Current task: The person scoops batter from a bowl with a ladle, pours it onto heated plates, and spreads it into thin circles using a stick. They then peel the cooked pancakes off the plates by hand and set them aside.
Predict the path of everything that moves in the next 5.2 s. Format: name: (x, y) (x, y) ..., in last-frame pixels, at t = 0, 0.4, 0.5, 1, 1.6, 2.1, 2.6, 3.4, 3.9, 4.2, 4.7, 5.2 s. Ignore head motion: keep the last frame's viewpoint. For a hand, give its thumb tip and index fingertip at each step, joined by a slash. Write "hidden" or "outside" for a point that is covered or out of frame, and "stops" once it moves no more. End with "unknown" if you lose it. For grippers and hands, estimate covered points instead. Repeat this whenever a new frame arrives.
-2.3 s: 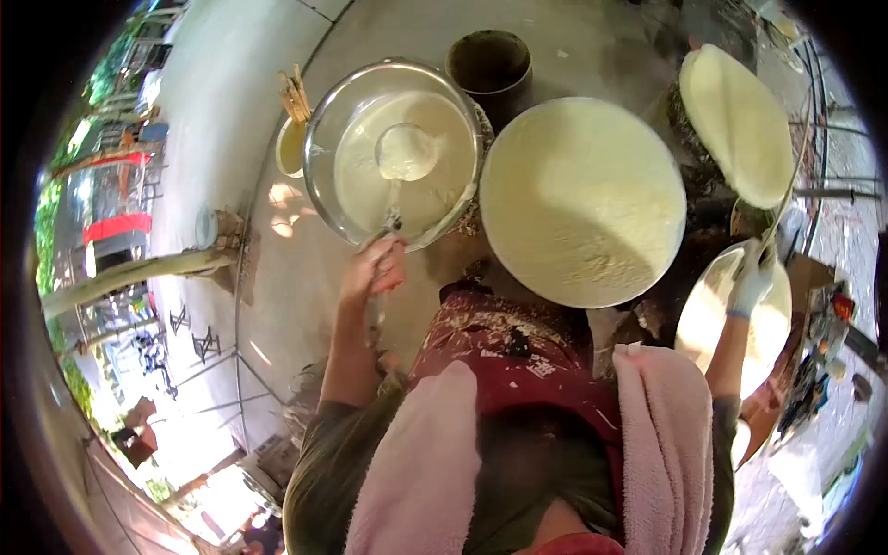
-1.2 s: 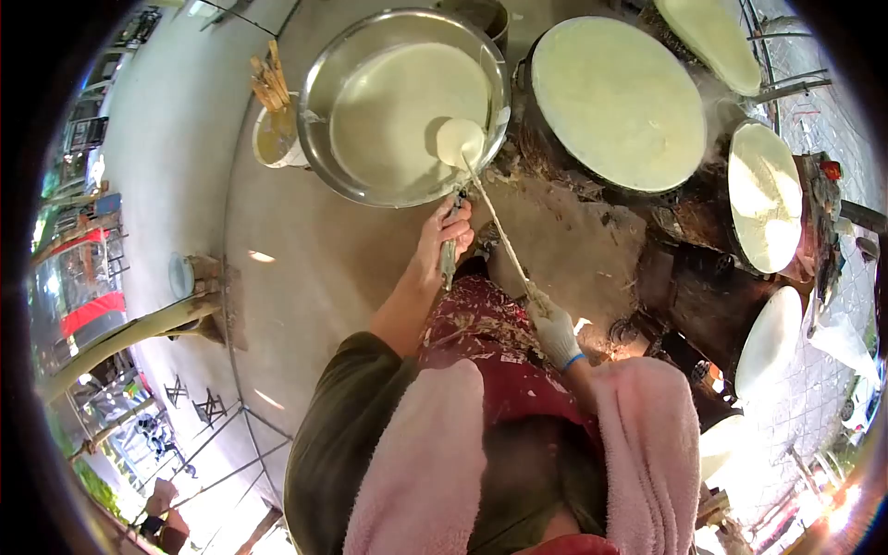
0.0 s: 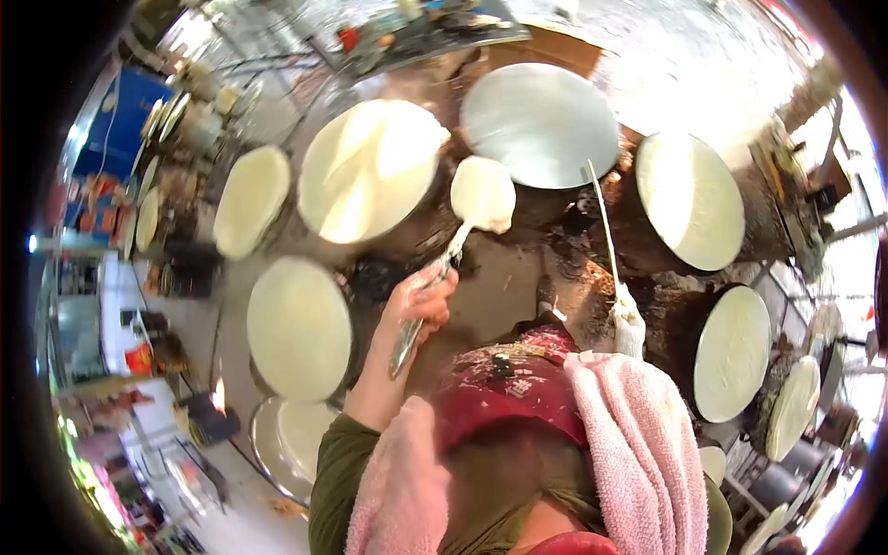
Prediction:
metal ladle: (457, 243) (579, 96) (579, 100) (493, 72) (436, 110) (436, 128) (438, 151) (458, 131) (500, 170) (392, 144) (385, 181) (439, 172)
wooden spreading stick: (608, 233) (622, 119) (609, 120) (590, 116) (555, 112) (560, 102) (549, 94) (533, 107) (571, 130) (478, 129) (531, 161) (580, 136)
left hand: (425, 268)/(449, 280) (580, 104)/(585, 119) (584, 107)/(586, 118) (499, 102)/(491, 102) (439, 132)/(437, 142) (449, 147)/(448, 157) (453, 167)/(453, 177) (460, 160)/(450, 164) (483, 197)/(479, 194) (396, 174)/(400, 178) (397, 207)/(400, 214) (459, 205)/(461, 211)
right hand: (615, 308)/(620, 290) (633, 187)/(638, 174) (621, 178)/(628, 163) (600, 159)/(604, 154) (577, 142)/(573, 145) (599, 133)/(593, 129) (596, 124)/(587, 120) (594, 121)/(583, 116) (589, 178)/(579, 183) (488, 171)/(492, 178) (538, 192)/(546, 198) (606, 182)/(608, 193)

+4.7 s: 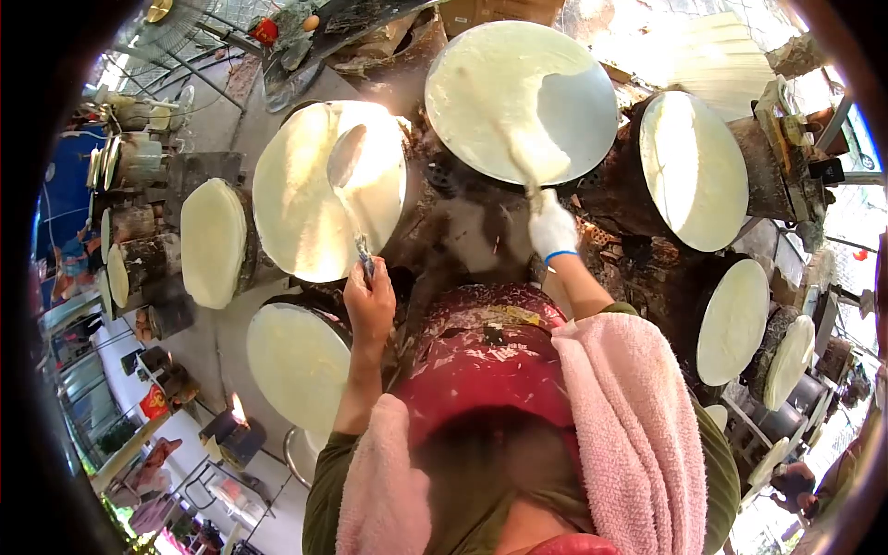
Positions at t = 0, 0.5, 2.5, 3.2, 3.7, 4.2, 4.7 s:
metal ladle: (357, 229) (423, 220) (543, 139) (431, 210) (265, 391) (263, 438) (281, 470)
wooden spreading stick: (522, 153) (577, 115) (555, 155) (538, 143) (327, 94) (135, 166) (166, 344)
thin round pancake: (325, 191) (325, 191) (325, 191) (325, 191) (322, 197) (248, 196) (198, 274)
left hand: (380, 261)/(384, 265) (455, 257)/(458, 262) (538, 133)/(532, 137) (417, 236)/(448, 236) (275, 416)/(288, 409) (276, 454)/(277, 445) (304, 489)/(298, 478)
right hand: (535, 194)/(543, 195) (611, 172)/(612, 180) (573, 203)/(564, 206) (592, 200)/(586, 184) (362, 148)/(369, 139) (172, 176)/(166, 167) (159, 289)/(156, 291)

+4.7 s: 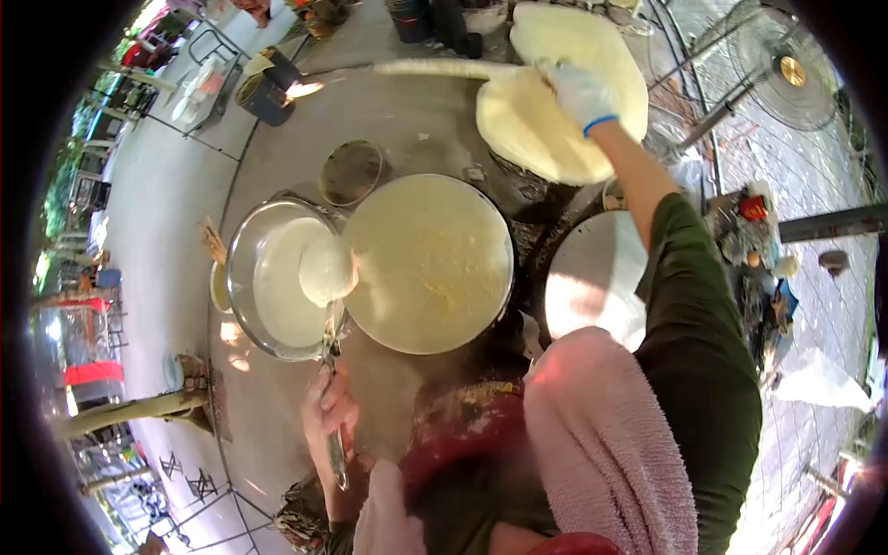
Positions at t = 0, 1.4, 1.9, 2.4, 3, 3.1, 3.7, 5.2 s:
metal ladle: (332, 326) (680, 326) (670, 263) (582, 280) (506, 298) (507, 311) (500, 336) (518, 317)
wooden spreading stick: (465, 69) (697, 347) (670, 343) (656, 321) (673, 313) (644, 307) (658, 281) (585, 307)
left hand: (320, 371)/(338, 367) (674, 344)/(664, 351) (643, 294)/(642, 275) (563, 311)/(550, 318) (498, 342)/(496, 345) (500, 351)/(498, 355) (501, 373)/(492, 380) (495, 369)/(491, 367)
right hand: (555, 83)/(549, 72) (661, 407)/(672, 398) (640, 393)/(656, 385) (628, 362)/(629, 357) (649, 366)/(647, 358) (638, 360)/(634, 355) (665, 345)/(661, 339) (559, 364)/(550, 359)

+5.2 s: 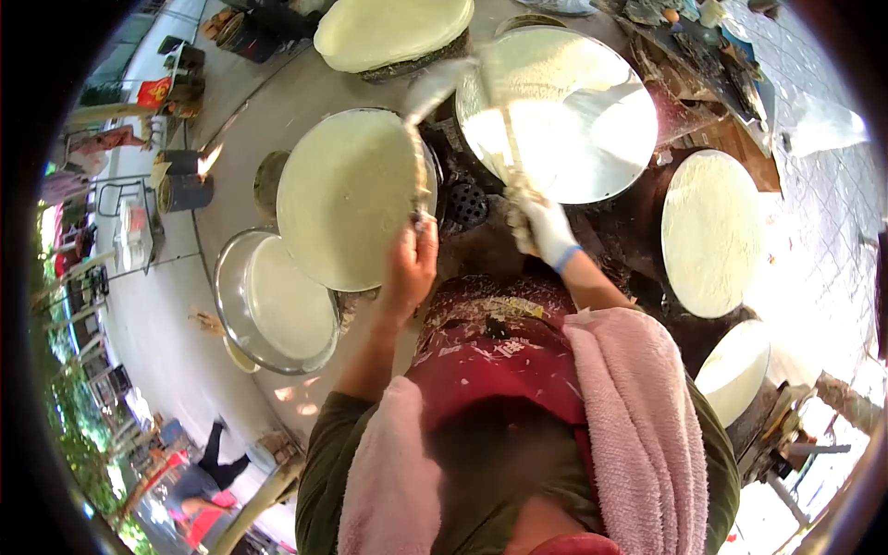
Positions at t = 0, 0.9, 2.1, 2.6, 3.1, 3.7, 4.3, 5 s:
metal ladle: (419, 164) (397, 234) (463, 243) (489, 213) (508, 194) (563, 133) (525, 190) (621, 283)
wooden spreading stick: (505, 125) (564, 171) (599, 45) (630, 129) (650, 134) (649, 170) (559, 174) (663, 378)
left hand: (433, 227)/(432, 230) (416, 273)/(421, 281) (495, 293)/(493, 296) (508, 259)/(510, 265) (525, 237)/(525, 247) (569, 148)/(569, 159) (518, 181)/(514, 187) (595, 276)/(604, 299)
right hand: (518, 195)/(510, 198) (586, 218)/(589, 224) (640, 90)/(649, 89) (657, 195)/(649, 199) (670, 195)/(661, 205) (665, 237)/(658, 230) (579, 250)/(573, 246) (616, 422)/(625, 418)

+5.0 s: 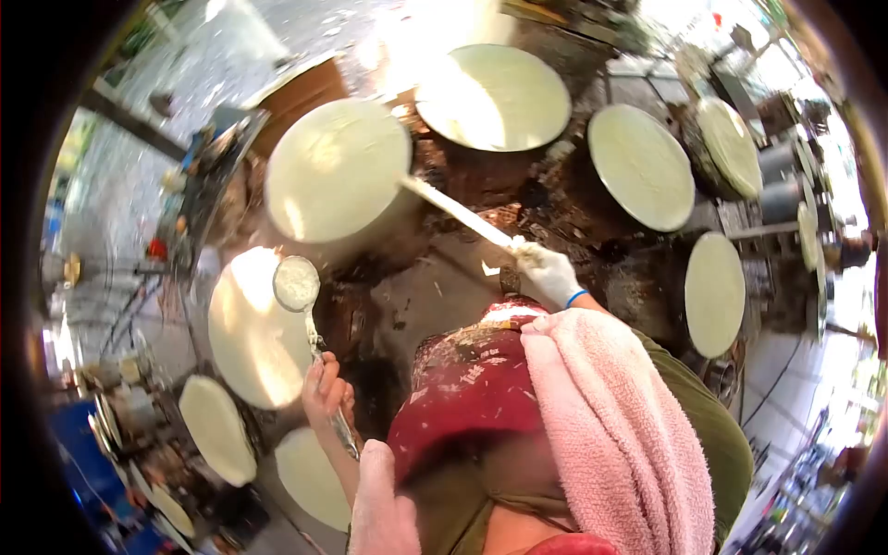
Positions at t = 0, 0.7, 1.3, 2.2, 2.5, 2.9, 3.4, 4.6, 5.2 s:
metal ladle: (312, 340) (579, 109) (545, 75) (592, 200) (582, 261) (516, 504) (471, 542) outside outside
wooden spreading stick: (462, 214) (710, 182) (740, 115) (705, 119) (697, 111) (635, 131) (480, 462) (528, 520) (551, 347)
thin round pancake: (641, 166) (647, 170) (675, 128) (737, 143) (733, 145) stops
left hand: (309, 364)/(324, 356) (557, 120)/(587, 128) (527, 87)/(548, 92) (592, 232)/(612, 217) (581, 296)/(603, 277) (537, 519)/(543, 507) (487, 546)/(487, 546) outside outside
right hand: (520, 261)/(519, 247) (688, 205)/(692, 205) (725, 134)/(727, 132) (738, 155)/(735, 149) (732, 150)/(729, 144) (661, 191)/(662, 174) (547, 447)/(524, 438) (590, 479)/(574, 481) (603, 378)/(595, 364)

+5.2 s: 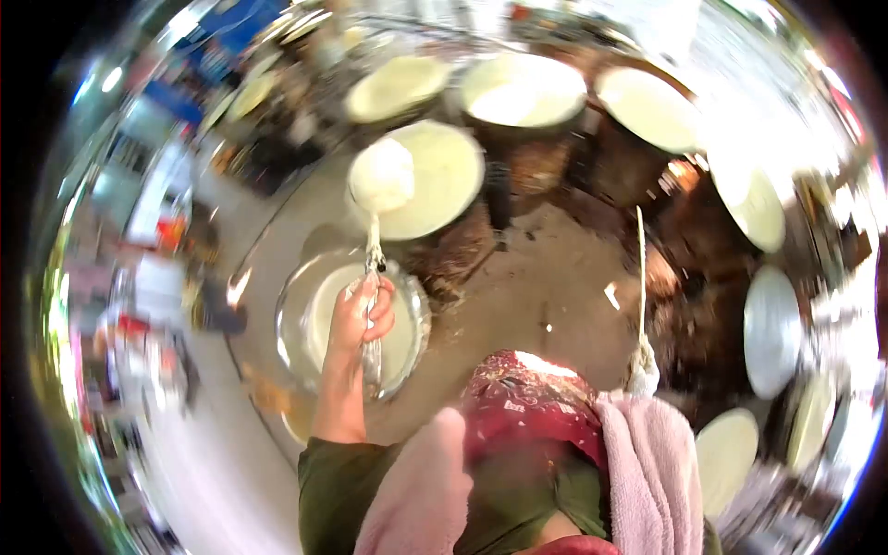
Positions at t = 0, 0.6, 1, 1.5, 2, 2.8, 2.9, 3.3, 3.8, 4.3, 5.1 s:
metal ladle: (375, 250) (797, 325) (794, 357) (811, 280) (793, 250) (776, 237) (776, 238) (762, 237) (773, 263) (762, 283) (759, 204)
wooden spreading stick: (642, 284) (749, 412) (778, 384) (775, 375) (781, 344) (782, 327) (783, 336) (781, 348) (781, 328) (780, 346) (756, 304)
left hand: (371, 279)/(390, 292) (794, 322)/(785, 335) (792, 362)/(784, 364) (800, 285)/(798, 283) (787, 253)/(782, 253) (771, 247)/(768, 247) (770, 248)/(767, 248) (755, 247)/(753, 246) (762, 262)/(758, 254) (752, 266)/(751, 261) (750, 212)/(747, 212)
right hand: (634, 354)/(641, 341) (715, 432)/(721, 430) (749, 395)/(755, 403) (756, 370)/(754, 373) (763, 358)/(762, 356) (769, 364)/(768, 359) (774, 373)/(774, 367) (776, 372)/(774, 366) (776, 368)/(774, 364) (763, 351)/(757, 349) (744, 314)/(734, 322)

